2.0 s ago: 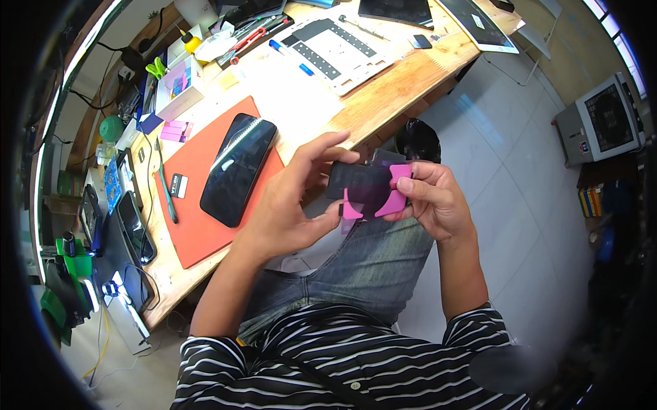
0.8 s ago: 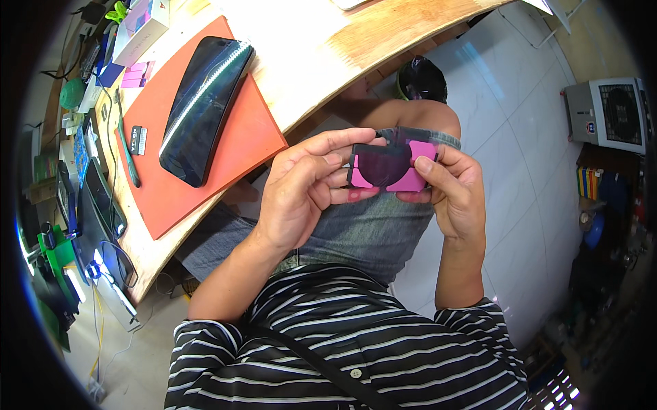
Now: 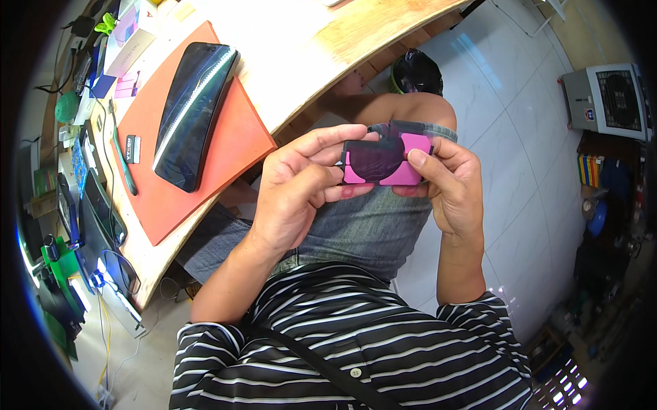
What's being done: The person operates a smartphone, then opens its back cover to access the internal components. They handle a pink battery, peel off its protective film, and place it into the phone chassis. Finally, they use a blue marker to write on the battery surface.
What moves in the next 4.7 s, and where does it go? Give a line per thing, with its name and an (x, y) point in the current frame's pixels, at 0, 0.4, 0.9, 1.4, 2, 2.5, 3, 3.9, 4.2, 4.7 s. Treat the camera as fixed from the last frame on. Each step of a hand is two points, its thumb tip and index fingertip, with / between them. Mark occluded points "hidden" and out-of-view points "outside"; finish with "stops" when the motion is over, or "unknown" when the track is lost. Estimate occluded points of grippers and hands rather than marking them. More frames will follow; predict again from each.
black L-shaped phone battery: (384, 156) (385, 156) (386, 155) (387, 156) (395, 151) (400, 159) (404, 150) (401, 150) (404, 151) (408, 151)
pink adhesive protective film: (389, 162) (390, 162) (391, 161) (391, 161) (398, 157) (403, 164) (407, 155) (404, 155) (408, 156) (411, 156)
left hand: (333, 170)/(358, 128) (355, 177)/(360, 127) (355, 171)/(361, 126) (353, 156)/(362, 127) (370, 166)/(368, 131) (354, 156)/(376, 141) (352, 141)/(367, 107) (379, 161)/(379, 135) (367, 141)/(383, 139) (391, 183)/(387, 129)
right hand: (415, 149)/(403, 144) (415, 149)/(403, 143) (417, 152)/(407, 141) (427, 154)/(428, 128) (420, 160)/(409, 142) (431, 163)/(412, 145) (431, 153)/(416, 135) (426, 153)/(417, 139) (430, 156)/(421, 138) (433, 152)/(423, 137)

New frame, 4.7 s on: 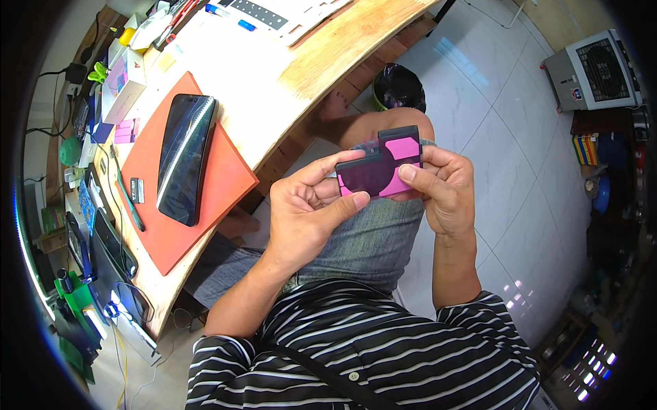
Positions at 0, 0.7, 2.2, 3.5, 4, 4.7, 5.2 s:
black L-shaped phone battery: (380, 168) (366, 162) (384, 156) (381, 160) (380, 160) (378, 161) (378, 168)
pink adhesive protective film: (383, 172) (370, 166) (391, 179) (373, 204) (370, 224) (406, 185) (393, 174)
left hand: (366, 200)/(358, 151) (350, 178)/(349, 156) (361, 198)/(367, 144) (324, 161)/(360, 143) (319, 161)/(356, 138) (319, 163)/(360, 142) (320, 164)/(367, 150)
right hand: (403, 166)/(395, 153) (392, 160)/(397, 130) (415, 192)/(425, 179) (399, 225)/(410, 210) (393, 250)/(394, 249) (432, 191)/(444, 175) (428, 170)/(429, 154)

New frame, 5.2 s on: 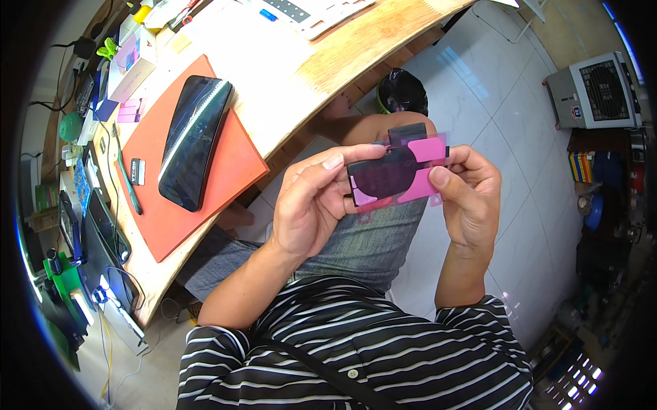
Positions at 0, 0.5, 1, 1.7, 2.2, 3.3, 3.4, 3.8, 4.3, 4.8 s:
black L-shaped phone battery: (389, 166) (392, 168) (392, 168) (391, 166) (388, 161) (385, 156) (386, 155) (390, 149) (378, 147) (387, 149)
pink adhesive protective film: (401, 173) (400, 171) (399, 170) (398, 168) (395, 164) (393, 167) (393, 166) (388, 171) (359, 177) (361, 174)
left hand: (334, 157)/(379, 148) (359, 200)/(379, 151) (369, 201)/(381, 148) (373, 195)/(378, 148) (371, 184)/(373, 141) (367, 186)/(365, 140) (368, 186)/(365, 141) (369, 180)/(364, 142) (365, 176)/(343, 119) (368, 185)/(348, 120)
right hand: (436, 171)/(436, 157) (431, 166)/(434, 155) (430, 167)/(433, 156) (429, 168)/(433, 157) (421, 167)/(429, 153) (418, 177)/(425, 163) (417, 175)/(424, 161) (411, 181)/(420, 173) (356, 210)/(385, 158) (354, 212)/(381, 138)

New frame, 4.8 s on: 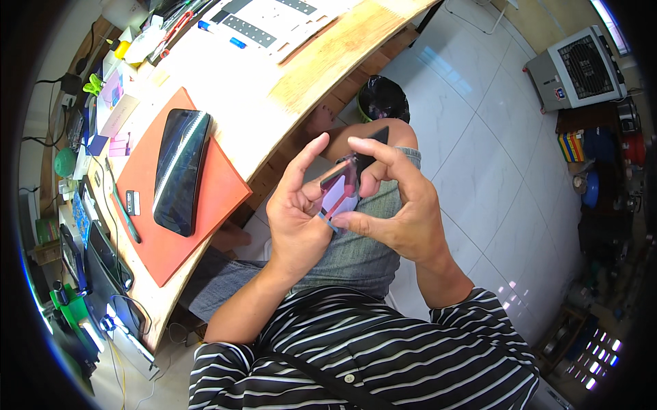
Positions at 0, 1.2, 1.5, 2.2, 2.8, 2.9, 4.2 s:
black L-shaped phone battery: (361, 160) (352, 160) (351, 141) (388, 141) (310, 179) (292, 178) (303, 187)
pink adhesive protective film: (339, 187) (358, 161) (356, 141) (393, 144) (316, 181) (299, 179) (312, 190)
clear bluish backing liner: (331, 216) (455, 118) hidden hidden hidden hidden hidden
left hand: (347, 197)/(321, 137) (341, 180)/(326, 137) (346, 153)/(327, 125) (377, 155)/(361, 118) (291, 212)/(276, 146) (279, 212)/(266, 145) (291, 212)/(271, 145)
right hand: (336, 223)/(353, 150) (471, 121)/(470, 119) (409, 119)/(410, 117) (387, 127)/(391, 114) (327, 156)/(327, 158) (303, 183)/(307, 150) (299, 158)/(307, 158)

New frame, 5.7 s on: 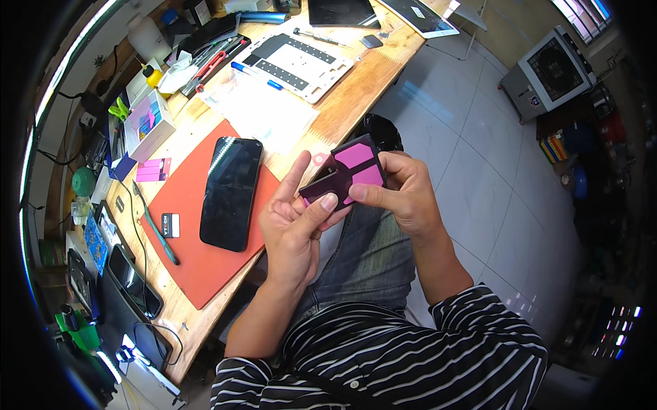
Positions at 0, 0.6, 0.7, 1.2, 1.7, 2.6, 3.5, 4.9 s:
black L-shaped phone battery: (344, 179) (350, 184) (362, 187) (381, 188) (377, 203) (370, 199) (365, 188) (360, 202)
pink adhesive protective film: (349, 178) (371, 202) (375, 207) (355, 174) (375, 198) (372, 200) (365, 193) (361, 212)
left hand: (332, 196)/(307, 156) (336, 209)/(288, 159) (330, 210)/(316, 176) (360, 220)/(333, 169) (360, 211)/(346, 173) (354, 218)/(360, 192) (357, 212)/(359, 185) (345, 204)/(346, 192)
right hand: (355, 188)/(355, 179) (424, 143)/(363, 139) (417, 162)/(365, 153) (395, 178)/(384, 175) (372, 210)/(364, 189) (379, 161)/(365, 132) (375, 194)/(380, 185) (369, 215)/(373, 208)

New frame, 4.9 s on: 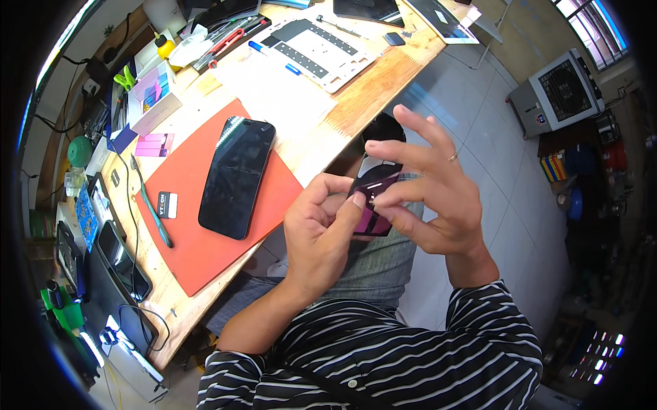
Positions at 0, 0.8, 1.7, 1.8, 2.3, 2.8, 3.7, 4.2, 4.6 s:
black L-shaped phone battery: (374, 195) (368, 183) (347, 171) (347, 171) (342, 173) (354, 180) (402, 164) (381, 171) (337, 240)
pink adhesive protective film: (374, 205) (370, 203) (366, 191) (367, 191) (383, 192) (420, 198) (394, 148) hidden hidden
left hand: (358, 195)/(359, 183) (353, 197)/(350, 170) (324, 167)/(334, 153) (333, 170)/(333, 152) (346, 177)/(332, 153) (353, 182)/(346, 163) (404, 167)/(391, 156) (358, 137)/(413, 150) (321, 196)/(368, 189)
right hand: (382, 209)/(388, 202) (378, 234)/(382, 227) (389, 239)/(400, 227) (394, 235)/(404, 224) (419, 223)/(429, 209) (467, 187)/(467, 181) (397, 140)/(396, 141) (435, 140)/(435, 116) (360, 269)/(337, 198)

